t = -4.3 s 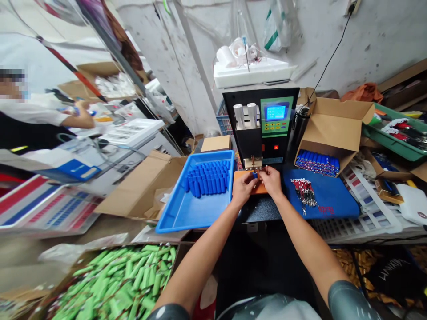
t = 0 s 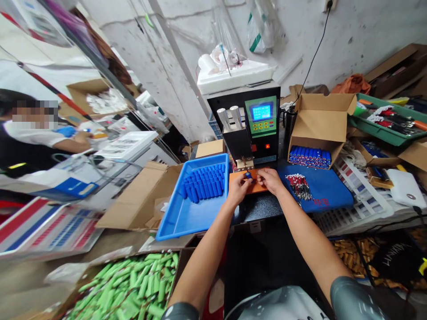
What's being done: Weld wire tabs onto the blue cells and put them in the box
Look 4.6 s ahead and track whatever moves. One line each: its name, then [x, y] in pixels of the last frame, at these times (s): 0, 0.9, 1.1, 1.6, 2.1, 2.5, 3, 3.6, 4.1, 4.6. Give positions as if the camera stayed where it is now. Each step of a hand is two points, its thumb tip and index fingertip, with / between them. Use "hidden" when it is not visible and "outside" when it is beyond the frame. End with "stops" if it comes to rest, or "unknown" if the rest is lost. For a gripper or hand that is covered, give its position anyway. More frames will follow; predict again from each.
blue cylindrical cell: [248, 176] [248, 175] [247, 175] [248, 175] [247, 175] [254, 178] [279, 171] [330, 156] hidden hidden
thin wire lead with tabs: [257, 178] hidden hidden hidden hidden [260, 185] [285, 181] hidden hidden hidden
left hand: [253, 180]/[253, 179] [250, 179]/[252, 175] [250, 179]/[251, 176] [250, 179]/[252, 175] [252, 179]/[252, 177] [261, 181]/[258, 183] [286, 175]/[281, 176] [270, 186]/[268, 184] [267, 183]/[265, 181] [267, 183]/[266, 181]
right hand: [256, 171]/[259, 176] [250, 169]/[251, 173] [250, 170]/[250, 174] [249, 170]/[251, 174] [251, 171]/[252, 175] [262, 188]/[260, 183] [283, 182]/[283, 178] [332, 154]/[328, 162] [324, 169]/[322, 172] [303, 176]/[307, 182]

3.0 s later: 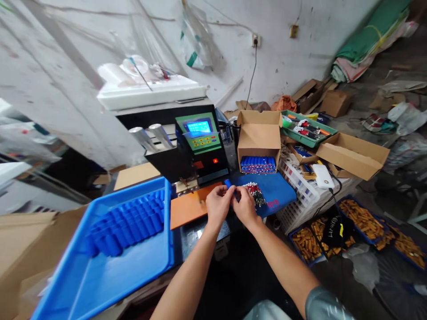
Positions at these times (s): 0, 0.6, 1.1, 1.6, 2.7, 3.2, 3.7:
blue cylindrical cell: [228, 184] [274, 160] hidden hidden hidden hidden hidden
thin wire lead with tabs: hidden hidden hidden [254, 184] [221, 201] [210, 213] [205, 214]
left hand: [234, 187]/[230, 188] [220, 202]/[219, 200] [217, 200]/[216, 198] [216, 199]/[217, 198] [223, 209]/[221, 205] [212, 217]/[211, 216] [204, 219]/[207, 220]
right hand: [233, 194]/[233, 190] [274, 159]/[273, 166] [271, 173]/[270, 175] [255, 183]/[259, 187] [218, 189]/[222, 195] [207, 201]/[211, 204] unknown

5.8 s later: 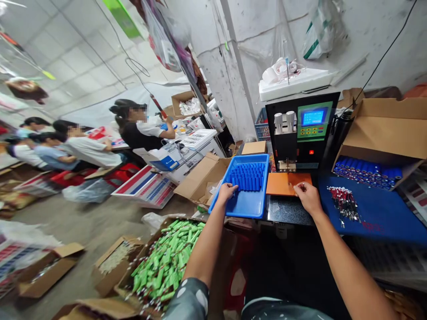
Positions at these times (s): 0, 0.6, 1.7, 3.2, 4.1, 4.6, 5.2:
blue cylindrical cell: hidden [267, 179] [288, 178] [287, 178] [289, 180] [290, 180] [291, 184]
thin wire lead with tabs: [294, 187] [296, 186] [292, 176] hidden [289, 187] [289, 186] [296, 185]
right hand: [294, 186]/[295, 189] [296, 185]/[297, 188] [292, 173]/[292, 176] [291, 179]/[292, 182] [291, 181]/[293, 185] [291, 183]/[296, 189] [296, 180]/[299, 186]

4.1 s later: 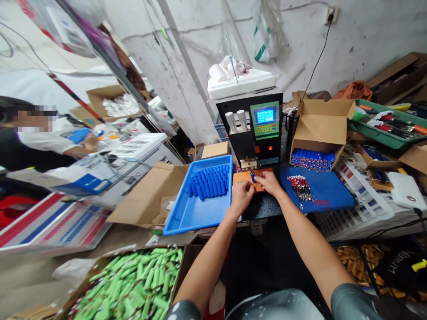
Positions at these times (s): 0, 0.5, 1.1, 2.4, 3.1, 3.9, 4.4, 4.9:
blue cylindrical cell: [253, 177] [253, 177] [254, 181] [251, 175] [251, 175] [251, 175] [273, 172] hidden
left hand: [252, 186]/[253, 188] [251, 185]/[253, 184] [255, 186]/[258, 177] [255, 178]/[255, 176] [254, 178]/[254, 176] [255, 179]/[256, 177] [275, 176]/[273, 171] [333, 159]/[332, 152]
right hand: [254, 178]/[257, 181] [254, 180]/[259, 184] [258, 176]/[262, 181] [255, 171]/[255, 175] [253, 170]/[255, 175] [258, 173]/[257, 176] [299, 181]/[295, 178] [333, 184]/[329, 182]

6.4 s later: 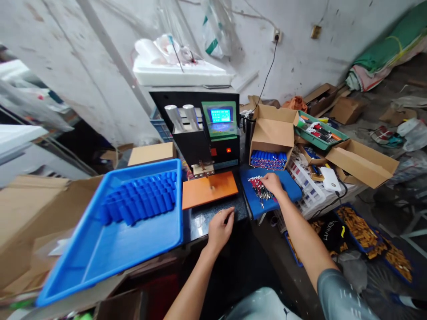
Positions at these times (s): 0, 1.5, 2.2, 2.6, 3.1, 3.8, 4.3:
blue cylindrical cell: hidden hidden hidden hidden hidden [196, 187] [206, 181]
thin wire lead with tabs: [261, 180] [233, 193] [207, 212] [201, 216] [217, 209] [229, 200] [230, 189]
left hand: [233, 214]/[235, 210] [230, 197]/[231, 197] [208, 215]/[208, 220] [201, 219]/[203, 222] [132, 219]/[122, 217] [197, 188]/[196, 186] [212, 185]/[211, 183]
right hand: [261, 179]/[262, 184] [235, 183]/[237, 186] [206, 213]/[211, 213] [199, 218]/[206, 218] [216, 207]/[218, 210] [230, 199]/[231, 201] [230, 187]/[231, 189]

